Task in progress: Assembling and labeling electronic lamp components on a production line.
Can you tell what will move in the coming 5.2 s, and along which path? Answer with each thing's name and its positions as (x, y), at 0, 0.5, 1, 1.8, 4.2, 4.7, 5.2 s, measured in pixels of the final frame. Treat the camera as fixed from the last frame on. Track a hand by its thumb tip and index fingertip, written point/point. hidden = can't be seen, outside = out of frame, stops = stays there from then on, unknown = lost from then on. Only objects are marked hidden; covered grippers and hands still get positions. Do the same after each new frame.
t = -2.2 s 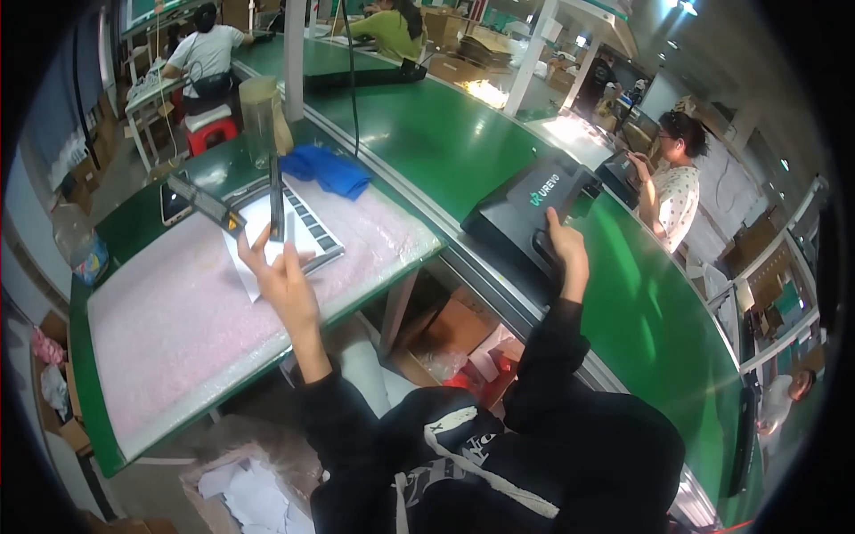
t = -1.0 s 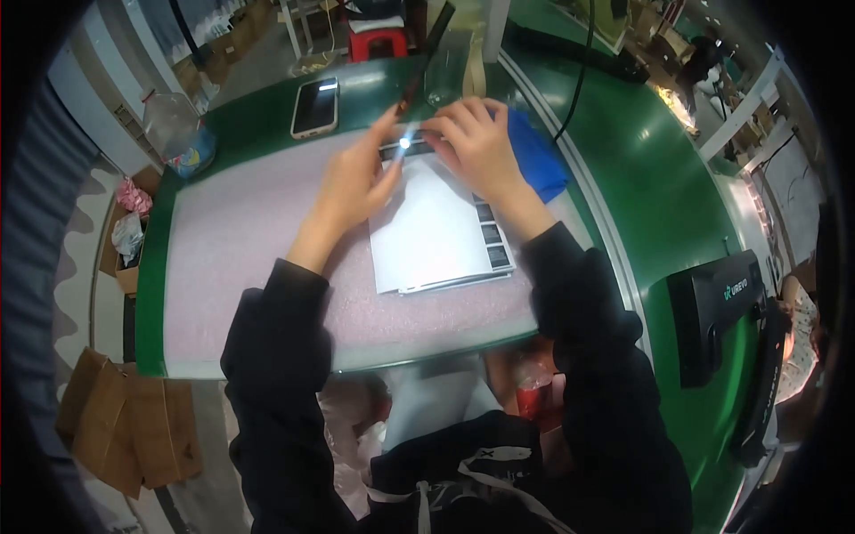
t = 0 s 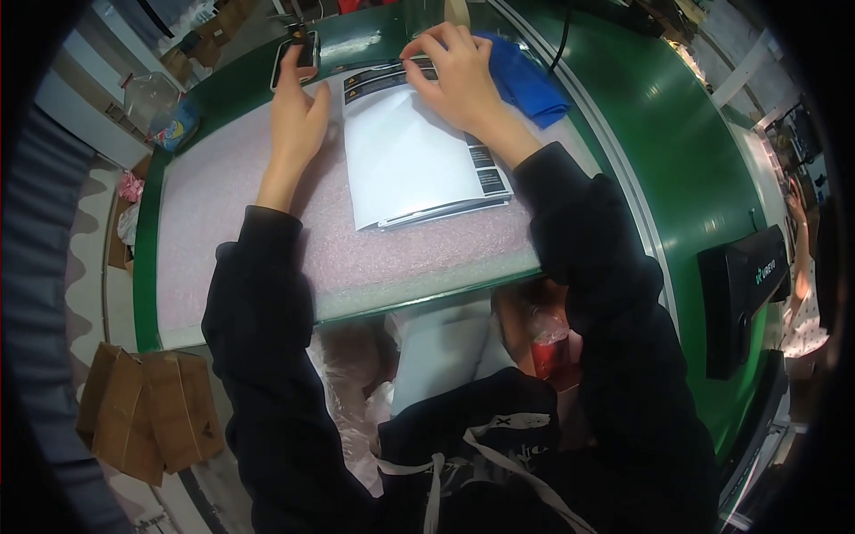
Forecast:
black warning label: (294, 19) (309, 29) (301, 29) (296, 28) (297, 32) (302, 32) (307, 32)
black warning label: (378, 80) (364, 95) (361, 96) (366, 83) hidden (360, 98) (365, 98)
left hand: (322, 86)/(295, 46) (329, 96)/(312, 56) (324, 93)/(304, 61) (325, 94)/(302, 58) (297, 102)/(298, 49) (292, 96)/(294, 40) (300, 98)/(310, 38)
right hand: (409, 67)/(411, 61) (395, 77)/(401, 72) stops

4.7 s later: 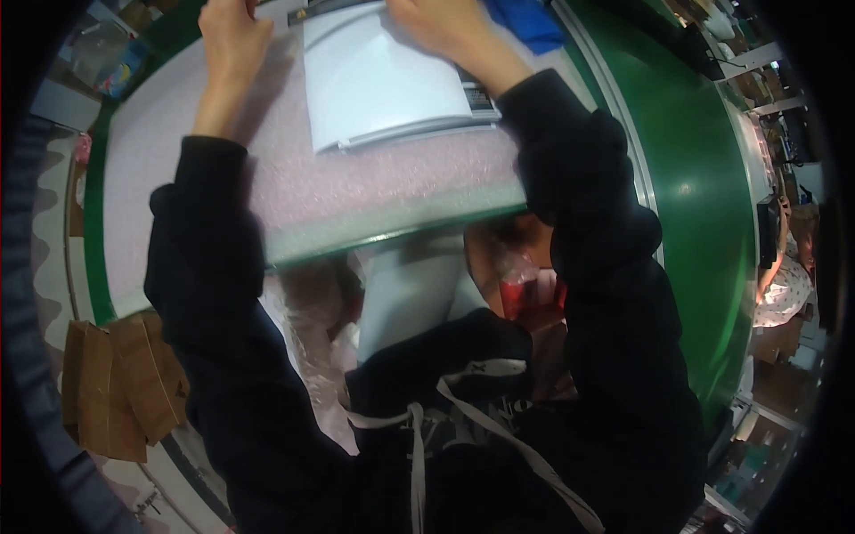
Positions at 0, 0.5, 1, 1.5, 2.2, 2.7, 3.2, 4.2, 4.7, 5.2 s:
black plastic housing: (675, 33) (675, 33) (675, 33) (675, 33) (675, 33) (675, 33) (675, 33) (665, 101) (759, 97) (193, 38)
black warning label: outside outside outside outside outside outside outside outside outside (43, 315)
black warning label: (327, 8) (333, 8) (339, 8) (339, 7) outside outside outside hidden hidden outside
left hand: (247, 12)/outside (255, 12)/outside (263, 11)/outside (262, 24)/outside (275, 30)/outside (275, 32)/outside (284, 37)/outside (306, 14)/outside outside (219, 263)/(100, 285)
right hand: outside outside outside outside outside outside outside (710, 115)/(723, 141) unknown

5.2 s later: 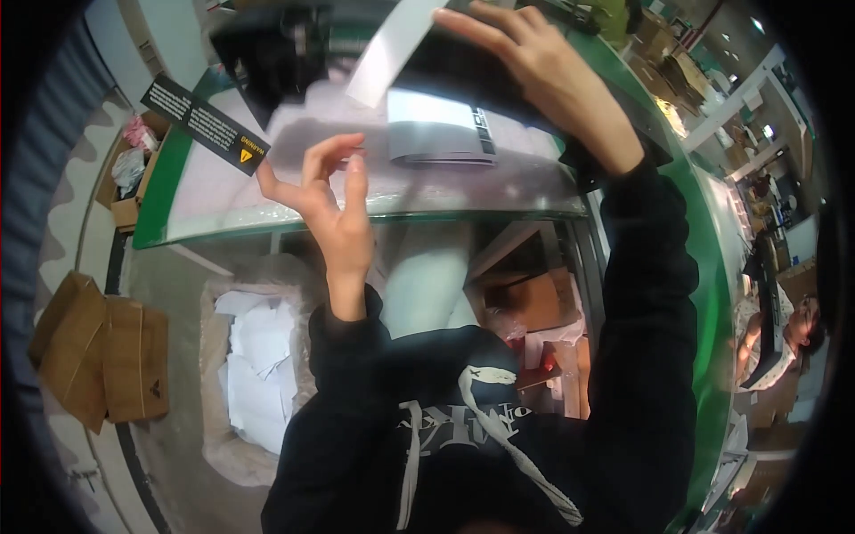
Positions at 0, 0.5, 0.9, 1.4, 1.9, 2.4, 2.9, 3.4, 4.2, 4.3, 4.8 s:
black plastic housing: (427, 67) (472, 138) (464, 147) (452, 144) (467, 144) (481, 150) (511, 159) (515, 160) (558, 155) (503, 153) (502, 170)
black warning label: (204, 124) (326, 89) (374, 84) (371, 87) (381, 89) (390, 92) (398, 90) (403, 88) (380, 98) (361, 103) (358, 43)
black warning label: (397, 47) (495, 101) (563, 154) (566, 184) (565, 187) (564, 192) (562, 192) (563, 189) (563, 193) (558, 194) (626, 298)
left hand: (356, 158)/(263, 140) (470, 129)/(367, 93) (494, 160)/(396, 98) (504, 194)/(405, 106) (506, 180)/(406, 105) (496, 178)/(404, 105) (490, 173)/(405, 101) (493, 174)/(410, 100) (488, 177)/(402, 108) (481, 179)/(390, 114) (575, 237)/(395, 86)
right hand: (518, 48)/(458, 15) (563, 88)/(548, 57) (601, 171)/(606, 155) (591, 183)/(609, 182) (583, 186)/(604, 181) (605, 194)/(620, 179) (591, 192)/(624, 167) (605, 191)/(635, 168) (600, 249)/(610, 200) (632, 251)/(660, 210) (677, 304)/(689, 273)

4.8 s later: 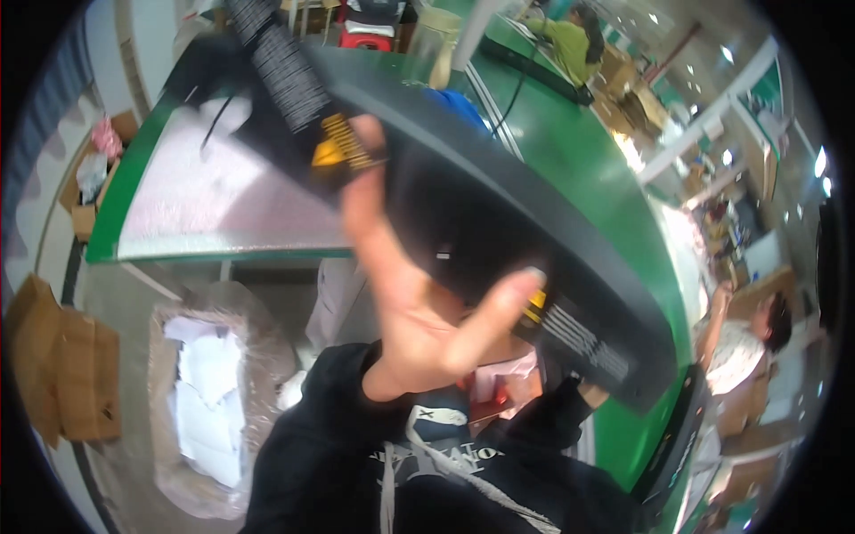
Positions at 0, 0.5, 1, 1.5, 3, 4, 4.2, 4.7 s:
black plastic housing: (448, 207) (639, 193) (649, 245) (640, 292) hidden hidden hidden hidden
black warning label: (294, 80) (584, 57) (472, 89) (354, 159) (340, 76) (361, 58) (359, 54) hidden
black warning label: (574, 334) (595, 370) hidden hidden hidden hidden hidden hidden
white label backing sheet: (386, 137) (386, 137) (386, 137) (386, 137) (386, 137) (369, 172) (380, 167) (417, 188)
black warning label: hidden hidden hidden hidden (368, 113) (351, 96) (358, 92) hidden
black warning label: hidden hidden hidden hidden (371, 104) (353, 85) (362, 79) hidden
left hand: (514, 281)/(327, 128) (615, 334)/(616, 158) (477, 206)/(457, 146) (355, 197)/(347, 174) (327, 122)/(364, 103) (328, 80)/(330, 84) (322, 81)/(328, 87) (350, 92)/(355, 93)
right hand: (630, 332)/(642, 300) (650, 309)/(644, 287) (670, 316)/(648, 315) (653, 296)/(650, 321) (397, 95)/(401, 84) (383, 92)/(384, 61) (382, 90)/(383, 56) (367, 90)/(401, 40)

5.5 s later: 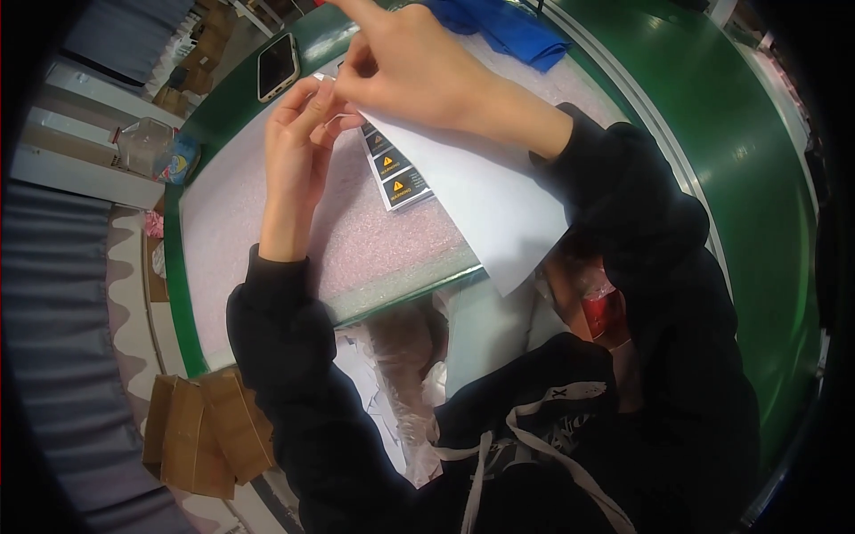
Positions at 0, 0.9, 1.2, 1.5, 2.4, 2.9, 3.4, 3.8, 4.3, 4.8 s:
white label backing sheet: (481, 187) (483, 195) (484, 189) (482, 176) (468, 180) (318, 190) (353, 386) (357, 381) hidden hidden
black warning label: hidden hidden hidden hidden hidden (390, 21) (385, 22) (384, 18) (401, 18) (422, 19)
black warning label: hidden hidden hidden hidden hidden (366, 7) (404, 34) (404, 34) (361, 30) (315, 30)
left hand: (322, 88)/(335, 84) (331, 89)/(358, 92) (325, 86)/(355, 90) (328, 90)/(355, 98) (331, 87)/(351, 97) (183, 182)/(191, 186) (308, 428)/(311, 424) (209, 404)/(226, 408) (301, 13)/(356, 11) (193, 91)/(204, 70)
right hand: (337, 85)/outside (347, 97)/(338, 16) (337, 94)/(337, 10) (338, 87)/(337, 7) (341, 74)/outside outside outside outside (368, 20)/outside outside

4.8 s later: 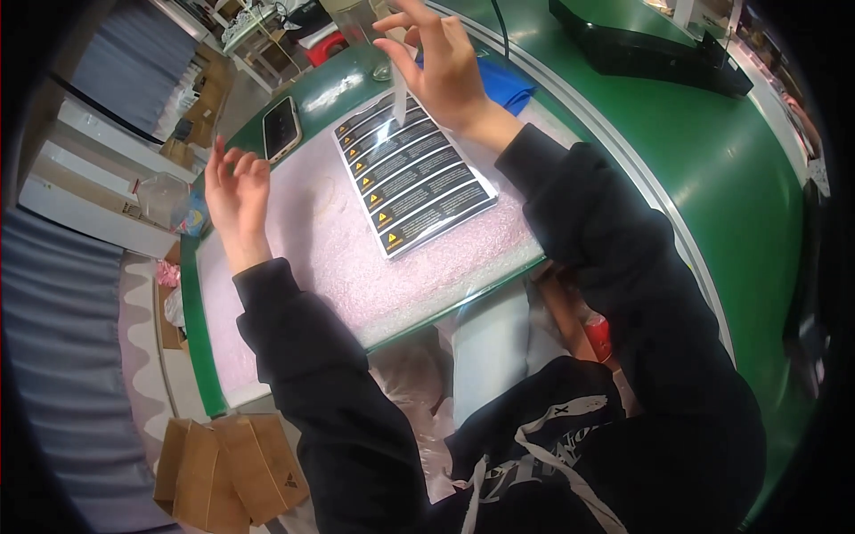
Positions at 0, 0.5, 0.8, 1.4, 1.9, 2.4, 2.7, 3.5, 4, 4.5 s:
black plastic housing: (648, 56) (648, 56) (648, 56) (629, 85) (706, 59) (726, 45) (260, 253) (385, 259) (392, 320) (369, 330)
black warning label: (321, 69) (314, 94) (298, 135) hidden hidden hidden (132, 171) (614, 75) (665, 285) (479, 351)
black warning label: (399, 91) (361, 104) (343, 110) (313, 123) (316, 87) (70, 397) (72, 442) (151, 291) (165, 362) (197, 388)
black warning label: (313, 103) (272, 108) (268, 122) (280, 88) (292, 57) (139, 511) outside (145, 401) (190, 449) (214, 458)
left hand: (211, 153)/(220, 134) (270, 131)/(312, 95) (286, 133)/(276, 104) (333, 137)/(317, 92) (344, 155)/(297, 112) (261, 417)/(140, 472) (201, 457)/(130, 479) (296, 325)/(192, 345) (350, 373)/(190, 399) (394, 396)/(209, 411)
right hand: (377, 49)/(378, 1) (345, 127)/(315, 102) (343, 166)/(305, 144) (734, 64)/(761, 76) (749, 67)/(776, 84) unknown

